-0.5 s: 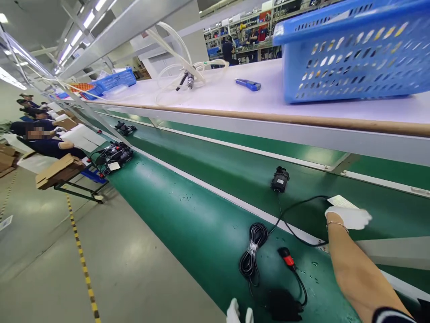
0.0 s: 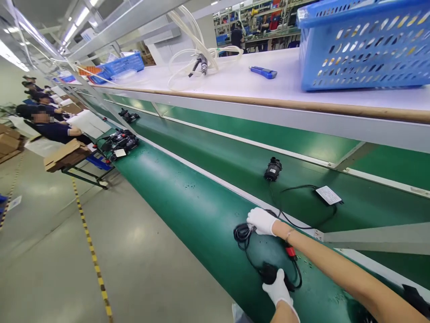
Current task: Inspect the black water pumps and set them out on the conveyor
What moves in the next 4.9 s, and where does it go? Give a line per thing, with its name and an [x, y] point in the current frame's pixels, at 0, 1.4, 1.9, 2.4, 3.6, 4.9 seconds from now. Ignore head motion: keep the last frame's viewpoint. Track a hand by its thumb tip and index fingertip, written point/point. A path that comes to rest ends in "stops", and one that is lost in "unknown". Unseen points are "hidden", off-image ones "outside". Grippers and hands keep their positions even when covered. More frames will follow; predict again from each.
black water pump with cable and adapter: [273, 170] [256, 158] [248, 153] [236, 153] [226, 147] hidden
left hand: [278, 261]/[270, 263] [266, 198]/[274, 239] [279, 205]/[271, 208] [258, 163]/[257, 151] [245, 169]/[241, 166] unknown

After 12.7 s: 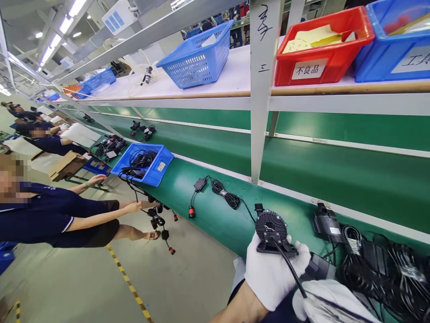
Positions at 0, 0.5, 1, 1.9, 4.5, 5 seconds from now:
black water pump with cable and adapter: [272, 231] [283, 240] [297, 251] [299, 257] [326, 240] [273, 229]

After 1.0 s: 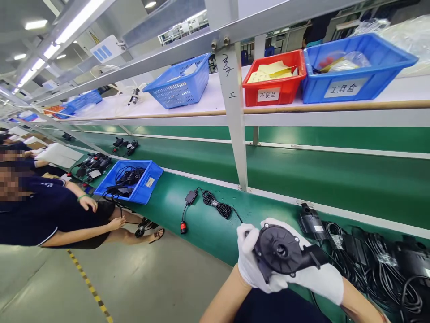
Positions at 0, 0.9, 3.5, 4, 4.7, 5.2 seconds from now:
black water pump with cable and adapter: [281, 251] [282, 257] [301, 236] [259, 232] [321, 189] [347, 172]
left hand: [258, 250]/[248, 239] [291, 282]/[256, 248] [265, 250]/[251, 218] [243, 217]/[271, 219] [215, 214]/[219, 199] [224, 216]/[222, 209]
right hand: [271, 269]/[262, 227] [285, 279]/[264, 228] [287, 239]/[278, 224] [283, 240]/[270, 216] unknown

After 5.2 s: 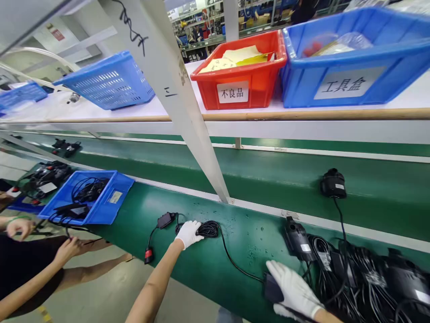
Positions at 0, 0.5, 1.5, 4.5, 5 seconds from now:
black water pump with cable and adapter: [333, 184] [350, 197] [307, 175] [248, 166] [230, 167]
left hand: [202, 238]/[200, 229] [189, 231]/[194, 238] [268, 205]/[281, 215] [259, 177]/[248, 166] [245, 165]/[239, 164]
right hand: [278, 297]/[264, 262] [317, 230]/[284, 246] [329, 178]/[339, 186] [317, 177]/[325, 177] [271, 170]/[274, 168]

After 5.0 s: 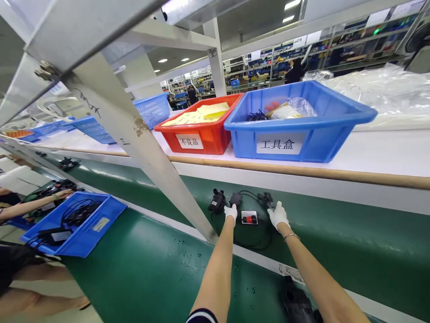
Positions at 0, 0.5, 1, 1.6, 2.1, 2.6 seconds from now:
black water pump with cable and adapter: [217, 202] [211, 202] [179, 250] stops
black water pump with cable and adapter: [297, 303] [297, 303] outside outside outside hidden
left hand: [238, 199]/[233, 197] [247, 235]/[244, 230] [268, 290]/[268, 282] [278, 302]/[292, 300] outside unknown
right hand: [268, 207]/[272, 204] [289, 274]/[285, 264] [282, 303]/[288, 295] outside outside unknown

